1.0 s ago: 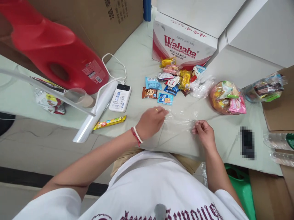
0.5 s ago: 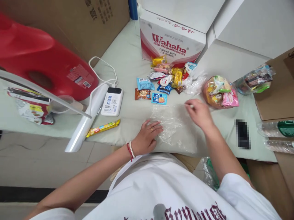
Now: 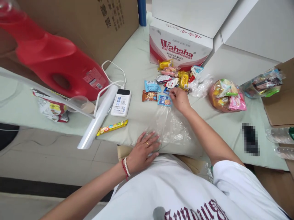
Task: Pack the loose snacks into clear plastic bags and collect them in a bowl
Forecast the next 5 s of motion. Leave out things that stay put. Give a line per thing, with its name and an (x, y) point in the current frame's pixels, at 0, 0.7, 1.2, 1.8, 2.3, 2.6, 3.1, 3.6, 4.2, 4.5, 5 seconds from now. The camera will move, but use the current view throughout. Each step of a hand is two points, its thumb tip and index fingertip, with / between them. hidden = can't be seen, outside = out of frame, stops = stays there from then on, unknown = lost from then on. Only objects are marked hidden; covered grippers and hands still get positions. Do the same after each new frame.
clear plastic wrap sheet: (172, 125) (175, 122) (175, 125) (175, 125) (175, 125) (175, 125) (178, 122) (175, 118) (175, 118) (172, 117) (183, 114)
white and maroon snack packet: (163, 78) (163, 78) (160, 77) (172, 121) (174, 119) (173, 120) (173, 120) (173, 120) (173, 120) (167, 118) (176, 116)
left hand: (156, 152)/(161, 145) (165, 128)/(165, 115) (165, 129)/(165, 115) (164, 128)/(163, 113) (157, 127)/(159, 115) (155, 134)/(163, 125) (153, 127)/(154, 128) (157, 111)/(154, 115) (157, 110)/(155, 112) (157, 110)/(154, 112) (177, 115)/(174, 119)
right hand: (171, 94)/(169, 92) (192, 130)/(189, 123) (160, 76)/(160, 75) (173, 127)/(174, 123) (177, 124)/(175, 113) (180, 129)/(181, 118) (194, 135)/(191, 135) (191, 108)/(191, 109) (174, 101)/(174, 102) (172, 123)/(164, 117) (170, 131)/(167, 125)

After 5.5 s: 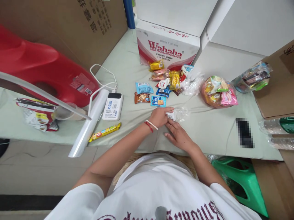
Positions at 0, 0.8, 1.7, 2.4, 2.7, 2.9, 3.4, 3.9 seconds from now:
clear plastic wrap sheet: (177, 114) (174, 114) (166, 110) (210, 103) (220, 99) stops
white and maroon snack packet: (172, 115) (172, 113) (166, 110) (210, 103) (220, 99) stops
clear plastic wrap sheet: hidden hidden hidden hidden hidden hidden (190, 90) (184, 110)
left hand: (166, 116)/(174, 110) (170, 116)/(166, 111) (168, 114)/(168, 109) (170, 120)/(171, 115) (156, 124)/(157, 123) (148, 128)/(149, 126) (137, 136)/(139, 137) (157, 131)/(158, 130)
right hand: (166, 134)/(162, 122) (182, 112)/(179, 111) (171, 116)/(169, 107) (215, 106)/(215, 103) (229, 92)/(225, 95) (226, 96)/(226, 96) (190, 96)/(192, 93) (183, 113)/(183, 114)

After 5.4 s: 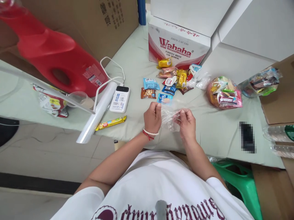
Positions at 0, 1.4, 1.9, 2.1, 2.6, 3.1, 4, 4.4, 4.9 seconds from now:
clear plastic wrap sheet: (171, 117) (175, 122) (177, 120) (178, 119) (178, 125) (174, 116) (170, 119) (162, 124) (167, 126)
left hand: (160, 104)/(160, 110) (161, 120)/(160, 122) (166, 112)/(163, 114) (164, 110)/(159, 112) (170, 116)/(168, 121) (155, 103)/(151, 109) (153, 104)/(151, 109) (144, 119)/(137, 109) (158, 125)/(160, 114)
right hand: (181, 109)/(179, 113) (190, 112)/(188, 115) (194, 112)/(192, 115) (193, 113)/(192, 116) (192, 115)/(191, 118) (193, 113)/(193, 116) (185, 120)/(187, 118) (180, 129)/(184, 121) (181, 114)/(185, 108)

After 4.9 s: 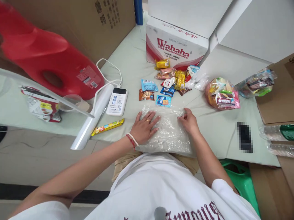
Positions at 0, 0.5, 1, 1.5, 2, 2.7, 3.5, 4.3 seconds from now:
clear plastic wrap sheet: (166, 130) (166, 127) (166, 127) (166, 127) (165, 120) (169, 120) (162, 123) (170, 122)
yellow snack packet: (180, 79) (180, 79) (179, 93) (164, 122) (164, 122) (165, 122) (161, 123) (167, 122)
left hand: (157, 128)/(159, 116) (153, 128)/(151, 113) (153, 128)/(151, 113) (148, 145)/(154, 130) (143, 126)/(143, 130) (155, 121)/(158, 118) (143, 116)/(142, 115) (163, 120)/(158, 117)
right hand: (180, 116)/(184, 110) (186, 93)/(190, 92) (178, 101)/(179, 89) (180, 144)/(176, 129) (185, 133)/(182, 136) (164, 108)/(164, 104) (166, 130)/(158, 125) (179, 122)/(180, 120)

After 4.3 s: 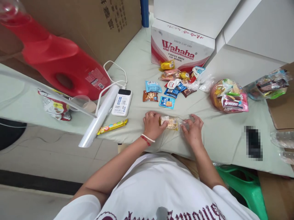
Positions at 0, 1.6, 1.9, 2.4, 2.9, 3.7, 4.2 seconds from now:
clear plastic wrap sheet: (173, 123) (242, 88) stops
yellow snack packet: (170, 123) (242, 88) stops
clear plastic wrap sheet: hidden hidden (202, 83) (183, 113) (178, 129) (179, 123) (167, 127)
left hand: (166, 121)/(161, 118) (144, 137)/(146, 135) (144, 137)/(146, 136) (160, 120)/(160, 115) (177, 125)/(172, 129) (163, 120)/(159, 125) (160, 122)/(155, 127)
right hand: (182, 123)/(183, 121) (253, 72)/(250, 75) (206, 80)/(206, 84) (186, 116)/(188, 116) (187, 125)/(187, 128) (209, 119)/(207, 121) (178, 124)/(176, 123)

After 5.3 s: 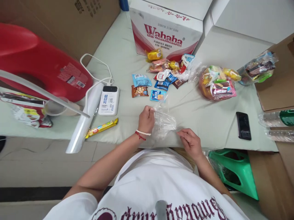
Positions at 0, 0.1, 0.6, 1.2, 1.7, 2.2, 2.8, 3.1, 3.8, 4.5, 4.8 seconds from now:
clear plastic wrap sheet: (163, 122) (162, 123) (160, 122) (171, 120) (170, 119) (172, 116) (165, 122) (161, 126) (163, 116) (160, 118) (170, 110)
left hand: (151, 108)/(153, 113) (150, 109)/(151, 114) (143, 108)/(144, 112) (158, 124)/(161, 112) (151, 118)/(156, 109) (177, 128)/(177, 131) (148, 128)/(143, 128) (137, 136)/(134, 135) (176, 129)/(165, 118) (135, 115)/(131, 113) (153, 116)/(161, 112)
right hand: (181, 137)/(175, 135) (183, 131)/(179, 130) (169, 115)/(170, 116) (185, 117)/(182, 119) (187, 129)/(186, 128) (188, 130)/(187, 125) (181, 129)/(181, 118) (170, 108)/(172, 110) (167, 112)/(168, 114) (178, 106)/(182, 107) (177, 106)/(179, 106)

